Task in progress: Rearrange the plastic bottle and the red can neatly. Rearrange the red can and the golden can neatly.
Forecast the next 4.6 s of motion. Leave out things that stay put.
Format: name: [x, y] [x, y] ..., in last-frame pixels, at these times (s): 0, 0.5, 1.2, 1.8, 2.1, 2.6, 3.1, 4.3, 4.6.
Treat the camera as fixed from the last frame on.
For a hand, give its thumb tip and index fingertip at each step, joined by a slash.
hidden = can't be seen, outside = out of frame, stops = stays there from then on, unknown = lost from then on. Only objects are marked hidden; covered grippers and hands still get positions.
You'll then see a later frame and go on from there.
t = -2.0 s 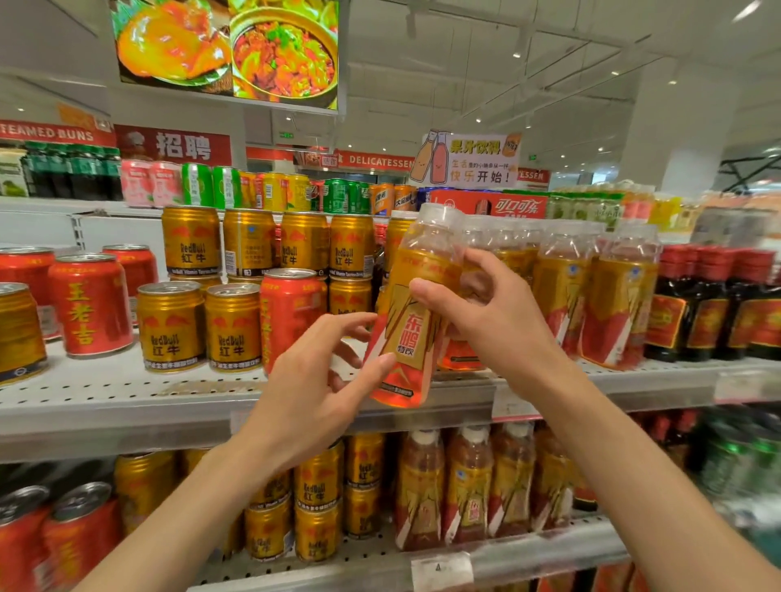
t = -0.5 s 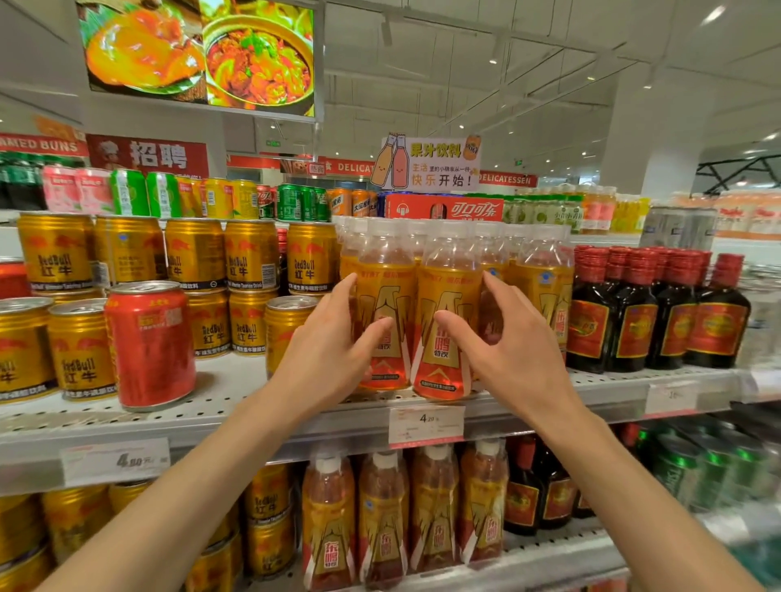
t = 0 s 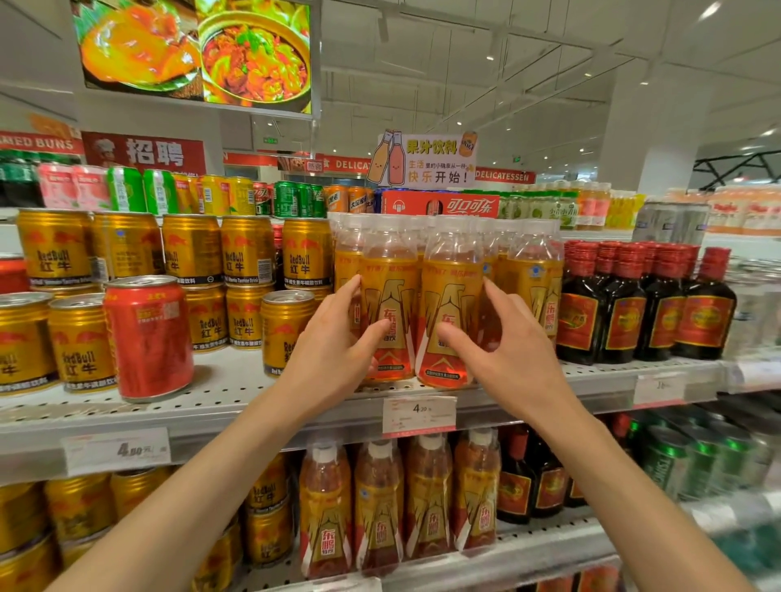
red Wanglaoji can: [149, 338] [149, 338] [149, 338] [149, 338] [149, 338] [150, 338] [135, 350] outside outside
golden Red Bull can: [17, 343] [17, 343] [17, 343] [17, 343] [17, 343] [38, 337] [38, 337] [55, 333] [55, 333]
left hand: [389, 318]/[358, 263] [383, 340]/[357, 286] [217, 496]/[221, 470] outside outside [34, 344]/outside outside outside outside
right hand: [442, 323]/[487, 267] [445, 348]/[480, 296] [390, 509]/[389, 492] [164, 458]/[167, 449] [92, 320]/[151, 272] [89, 317]/[144, 273] [83, 311]/[143, 281] outside outside

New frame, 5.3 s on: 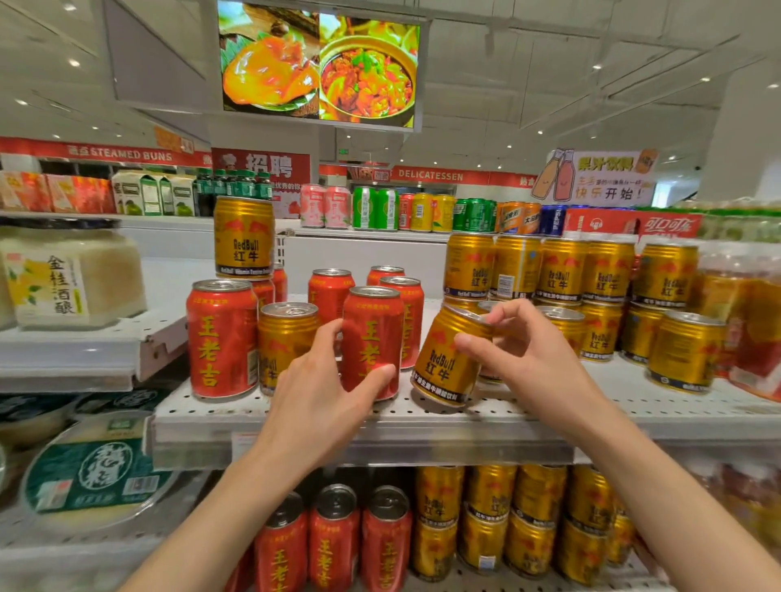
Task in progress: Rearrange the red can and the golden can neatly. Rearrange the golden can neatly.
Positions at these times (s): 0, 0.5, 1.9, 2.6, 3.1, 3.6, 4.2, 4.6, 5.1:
golden Red Bull can: [453, 354] [452, 363] [644, 358] [635, 358] stops
golden Red Bull can: [288, 347] [288, 347] [288, 347] [288, 347] [288, 347] [288, 347] [288, 347] [289, 348] [294, 376]
golden Red Bull can: [498, 344] [498, 344] [498, 344] [521, 344] [515, 337] stops
golden Red Bull can: [558, 339] [558, 339] [558, 339] [581, 348] [574, 342] stops
left hand: [393, 363]/[345, 307] [380, 387]/[359, 344] [587, 366]/[560, 334] [579, 353]/[535, 298] [553, 402]/[538, 362] [340, 464]/[342, 432] [197, 357]/[204, 293] [189, 354]/[212, 299] [252, 438]/[250, 363]
right hand: [462, 335]/[483, 325] [468, 343]/[489, 333] [657, 358]/[665, 325] [646, 368]/[663, 308] [674, 412]/[676, 384] [476, 490]/[476, 476] [282, 348]/[291, 319] [254, 343]/[288, 324] [287, 360]/[329, 373]

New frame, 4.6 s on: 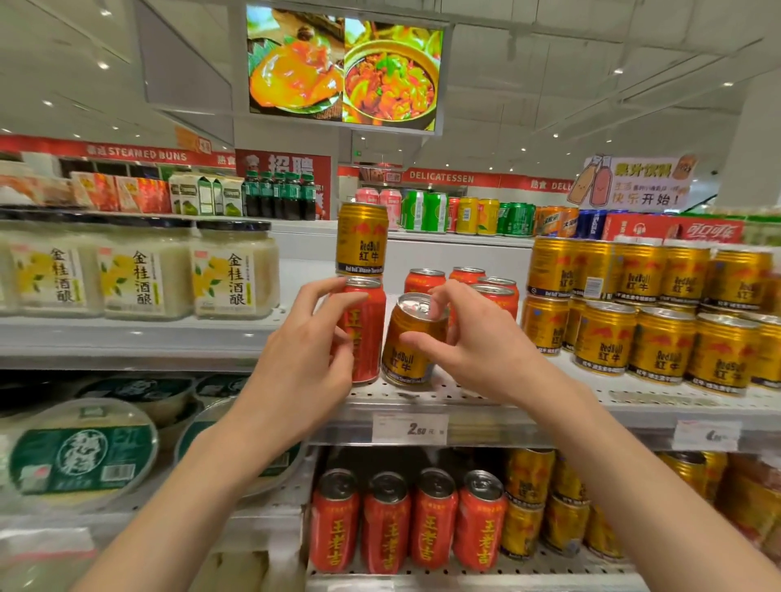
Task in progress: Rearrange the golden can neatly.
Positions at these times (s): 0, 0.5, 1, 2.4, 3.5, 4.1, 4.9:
golden Red Bull can: [414, 339] [436, 363] [583, 382] [654, 358] [660, 349] stops
left hand: [349, 341]/[368, 293] [427, 412]/[416, 349] [593, 428]/[573, 372] [708, 385]/[636, 330] [521, 455]/[520, 438] [412, 419]/[415, 401] [344, 279]/[347, 274]
right hand: [403, 333]/[429, 317] [460, 346]/[484, 359] [643, 362]/[653, 377] [705, 347]/[690, 322] [650, 473]/[639, 461] [531, 422]/[524, 412] [385, 227]/[388, 203]

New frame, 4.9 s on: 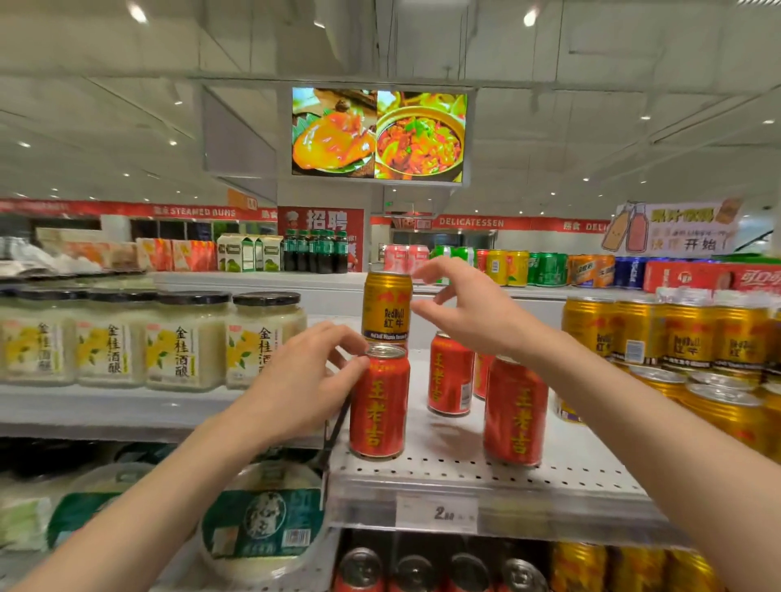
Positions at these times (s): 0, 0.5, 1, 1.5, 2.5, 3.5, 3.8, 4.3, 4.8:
golden Red Bull can: [720, 425] [720, 425] [720, 425] [720, 425] [720, 425] [724, 437] [731, 441] [734, 434] [734, 434]
golden Red Bull can: [387, 306] [391, 305] [409, 296] [445, 370] [731, 484] [647, 429] [658, 432] [663, 426] [663, 426]
left hand: [368, 352]/[372, 345] [373, 353]/[371, 348] [407, 337]/[375, 292] [424, 421]/[403, 363] [779, 555]/[722, 478] [697, 443]/[643, 378] [713, 443]/[636, 372] [700, 443]/[642, 382] [695, 554]/[684, 524]
right hand: [409, 298]/[412, 274] [386, 281]/[408, 276] [427, 268]/[446, 274] [478, 348]/[493, 363] outside [763, 443]/[715, 394] [766, 443]/[723, 397] outside/[765, 399] outside

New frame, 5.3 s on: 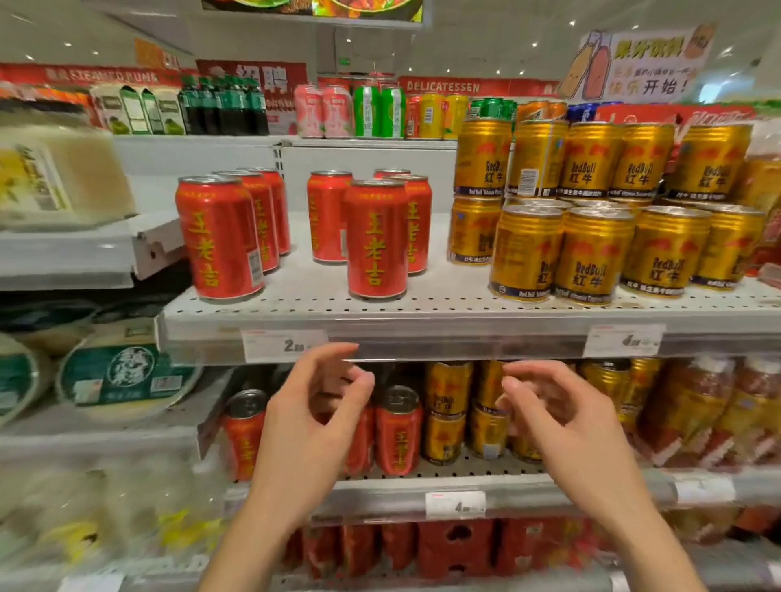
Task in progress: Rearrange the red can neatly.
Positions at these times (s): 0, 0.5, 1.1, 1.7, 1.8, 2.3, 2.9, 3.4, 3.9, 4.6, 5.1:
red Wanglaoji can: [376, 239] [376, 239] [376, 240] [353, 236] [324, 231] [279, 240] [281, 236] [286, 240] [290, 242] stops
red Wanglaoji can: [409, 225] [409, 225] [409, 225] [409, 225] [409, 225] [409, 225] [409, 225] [406, 228] [357, 241] stops
red Wanglaoji can: [330, 216] [330, 216] [330, 216] [330, 216] [330, 216] [330, 216] [330, 216] [330, 216] [330, 216] [330, 216] [358, 223]
left hand: [368, 379]/[362, 352] [280, 328]/[278, 292] [217, 220]/[229, 167] [217, 209]/[227, 174] [217, 209]/[228, 174] [220, 210]/[230, 167] [249, 203]/[257, 150] [295, 215]/[301, 183] [296, 215]/[301, 185] [348, 200]/[353, 167] [352, 205]/[352, 179]
right hand: [508, 385]/[503, 377] [379, 302]/[377, 291] [335, 202]/[348, 179] [334, 188]/[331, 170] [310, 183]/[311, 165] [275, 206]/[280, 181] [349, 153]/[340, 133] [392, 198]/[403, 175] [331, 210]/[365, 182] [413, 161]/[403, 163] [327, 173]/[341, 175]

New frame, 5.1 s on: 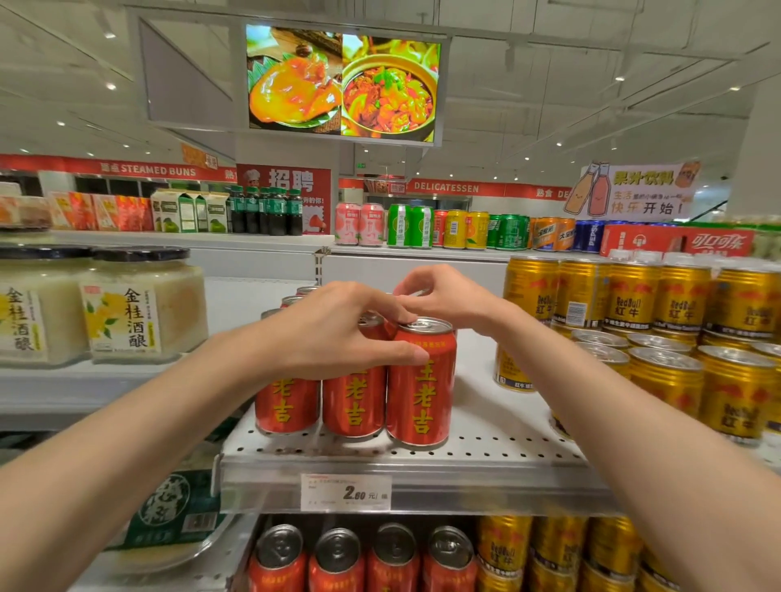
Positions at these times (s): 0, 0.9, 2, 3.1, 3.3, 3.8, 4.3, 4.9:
red Wanglaoji can: [418, 346] [486, 375] stops
red Wanglaoji can: [437, 324] [437, 324] [437, 324] [439, 321] [439, 321] [367, 328] stops
left hand: [428, 353]/[418, 317] [435, 354]/[426, 321] [359, 331]/[361, 295] [339, 293]/[336, 292] [338, 292]/[332, 297] [325, 291]/[328, 294] [342, 289]/[325, 286] [352, 285]/[338, 282]
right hand: [386, 301]/[395, 300] [490, 328]/[474, 308] [413, 337]/[415, 311] [415, 298]/[428, 293] [418, 302]/[427, 293] [351, 308]/[358, 301] [381, 291]/[382, 297] [409, 293]/[410, 297]

